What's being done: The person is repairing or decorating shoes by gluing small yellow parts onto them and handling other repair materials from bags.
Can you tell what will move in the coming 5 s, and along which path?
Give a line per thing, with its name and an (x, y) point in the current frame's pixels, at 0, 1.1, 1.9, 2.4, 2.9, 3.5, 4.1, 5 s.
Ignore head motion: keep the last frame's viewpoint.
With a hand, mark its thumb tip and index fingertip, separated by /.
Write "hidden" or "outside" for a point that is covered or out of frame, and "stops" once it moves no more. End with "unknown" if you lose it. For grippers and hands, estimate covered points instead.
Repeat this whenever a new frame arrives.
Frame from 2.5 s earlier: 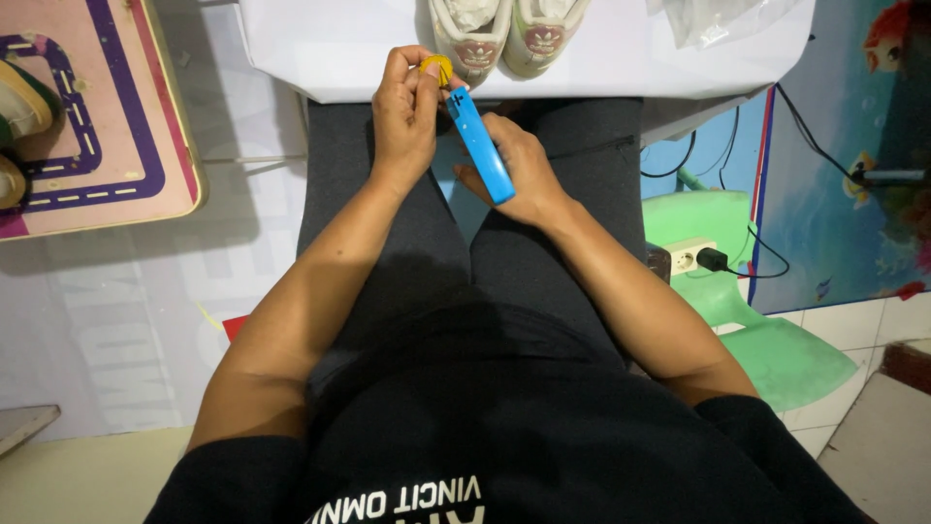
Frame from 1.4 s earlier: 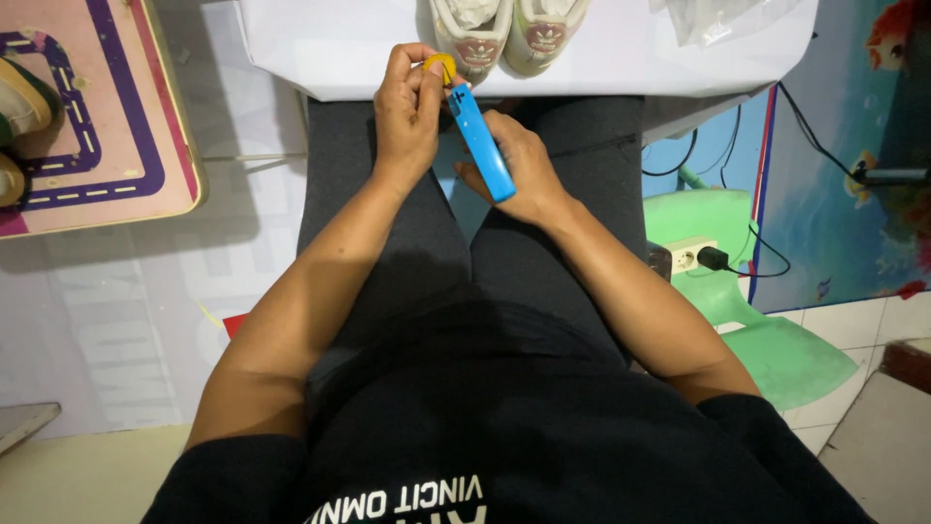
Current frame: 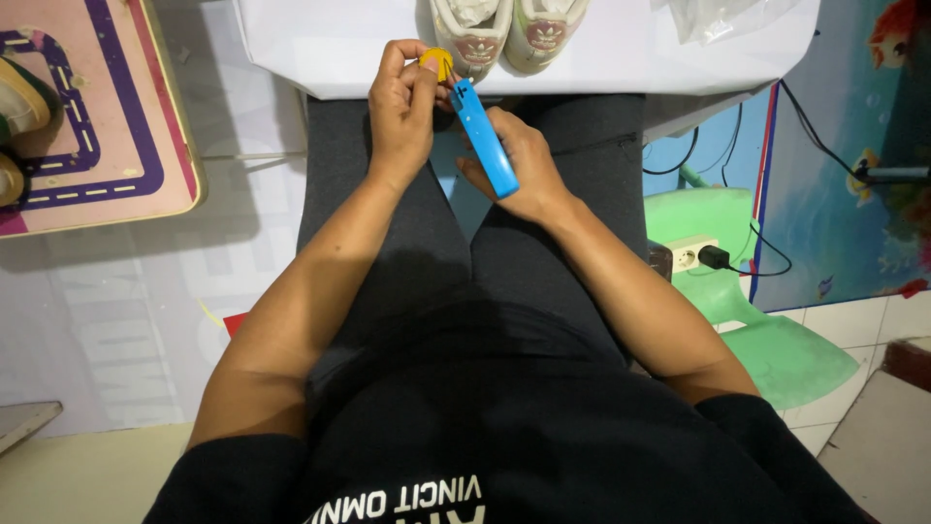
left hand: (431, 63)/(433, 61) (441, 63)/(441, 60) (445, 70)/(450, 65) (449, 79)/(466, 77) (444, 65)/(460, 59) (440, 64)/(443, 54) (433, 58)/(442, 55) (437, 58)/(435, 58)
right hand: (463, 165)/(470, 143) (463, 165)/(470, 143) (463, 163)/(469, 138) (461, 157)/(466, 124) (459, 155)/(467, 131) stops

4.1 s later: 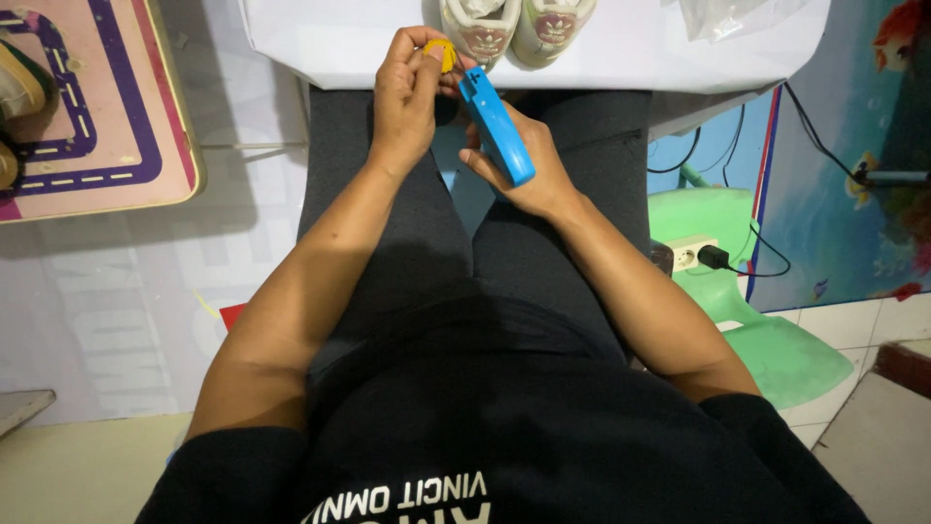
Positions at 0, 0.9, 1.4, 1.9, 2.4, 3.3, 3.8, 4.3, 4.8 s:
small round yellow tag: (439, 55) (441, 56) (440, 57) (445, 57) (446, 56) (444, 58) (443, 55) (450, 59) (456, 74)
left hand: (439, 51)/(449, 47) (444, 51)/(442, 50) (441, 53)/(439, 53) (444, 59)/(443, 49) (445, 57)/(444, 52) (442, 57)/(442, 58) (440, 57)/(433, 55) (445, 60)/(437, 53) (452, 78)/(453, 77)

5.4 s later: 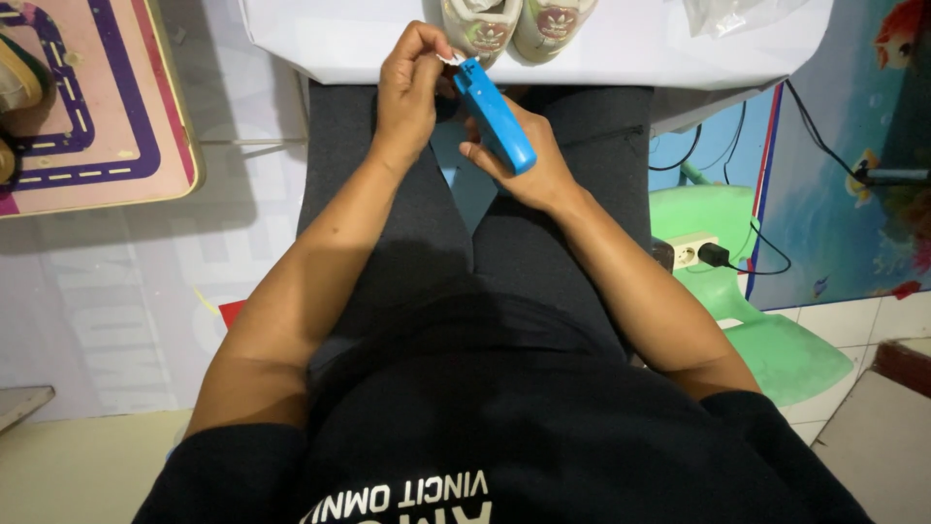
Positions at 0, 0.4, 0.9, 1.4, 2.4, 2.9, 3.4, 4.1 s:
left hand: (437, 54)/(446, 60) (459, 60)/(451, 60) (444, 40)/(438, 49) (443, 42)/(446, 30) (447, 48)/(448, 40) (441, 45)/(444, 22) (441, 41)/(438, 30) (440, 41)/(439, 30)

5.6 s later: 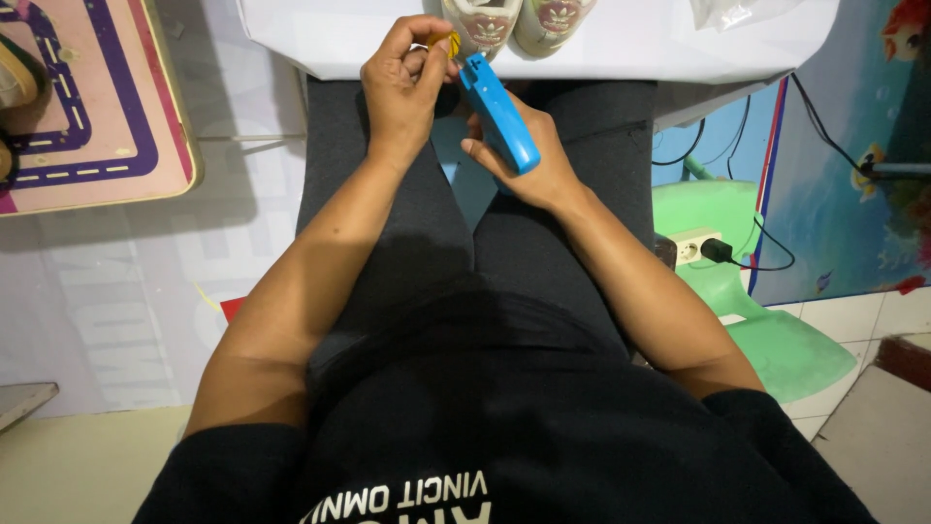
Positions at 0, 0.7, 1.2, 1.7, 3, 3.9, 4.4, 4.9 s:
blue hot glue gun: (500, 112) (507, 106) (503, 108) (503, 110) (500, 123) outside outside outside
small round yellow tag: (445, 44) (446, 41) (447, 39) (439, 37) (400, 18) (375, 24) (403, 51) (316, 147)
left hand: (442, 42)/(450, 33) (456, 51)/(472, 46) (430, 38)/(447, 29) (438, 37)/(440, 19) (399, 23)/(396, 4) (379, 32)/(379, 13) (400, 48)/(405, 40) (307, 148)/(306, 128)
right hand: (462, 143)/(471, 118) (472, 131)/(479, 129) (466, 137)/(477, 128) (464, 139)/(473, 128) (464, 140)/(476, 131) outside outside outside

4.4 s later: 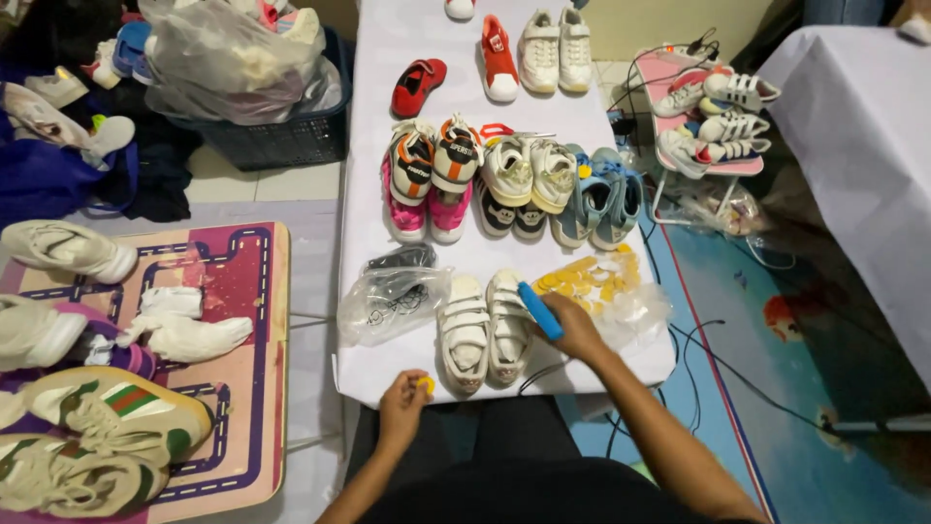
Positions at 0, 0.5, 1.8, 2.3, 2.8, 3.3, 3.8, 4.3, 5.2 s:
blue hot glue gun: (540, 311) (525, 255) (534, 262) stops
small round yellow tag: (425, 383) (368, 449) (419, 410) (416, 409) (421, 392) (416, 406) (402, 420) (415, 415) (381, 323)
clear plastic bag of black strings: (393, 295) (393, 295) (393, 295) (393, 295) (393, 295) (393, 295) (393, 295) (393, 295) (406, 316)
left hand: (423, 382)/(426, 376) (362, 450)/(363, 436) (412, 406)/(417, 398) (409, 407)/(416, 400) (415, 391)/(419, 381) (415, 408)/(418, 398) (399, 422)/(402, 410) (409, 418)/(415, 404) (411, 359)/(377, 318)
right hand: (529, 326)/(531, 305) (515, 264)/(537, 227) (394, 346)/(384, 314) (418, 365)/(411, 329) (450, 364)/(448, 336) (414, 382)/(402, 357) (414, 314)/(427, 308) (416, 337)/(413, 335) (452, 361)/(443, 356)

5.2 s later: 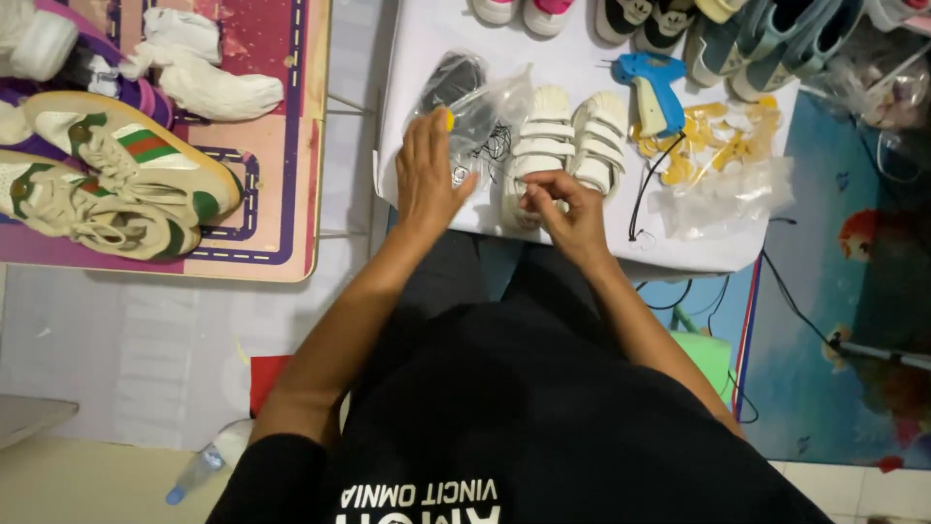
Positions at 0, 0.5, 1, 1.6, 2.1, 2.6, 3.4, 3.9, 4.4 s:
small round yellow tag: (445, 119) (415, 115) (419, 120) (439, 127) (455, 209) (501, 241) (514, 282) (483, 267) (461, 261)
clear plastic bag of black strings: (473, 119) (465, 130) (464, 126) (476, 146) (430, 233) (440, 249) (460, 267) (494, 291) (485, 284)
left hand: (470, 175)/(443, 111) (424, 138)/(412, 102) (433, 144)/(416, 107) (438, 148)/(437, 122) (445, 227)/(442, 203) (485, 260)/(499, 232) (501, 307)/(513, 274) (475, 286)/(483, 257) (452, 280)/(460, 252)
right hand: (527, 189)/(519, 179) (514, 210)/(507, 203) (478, 152)/(480, 133) (502, 174)/(500, 172) (469, 227)/(469, 222) (458, 252)/(463, 260) (474, 274)/(465, 270) (535, 300)/(524, 290) (497, 300)/(510, 294)

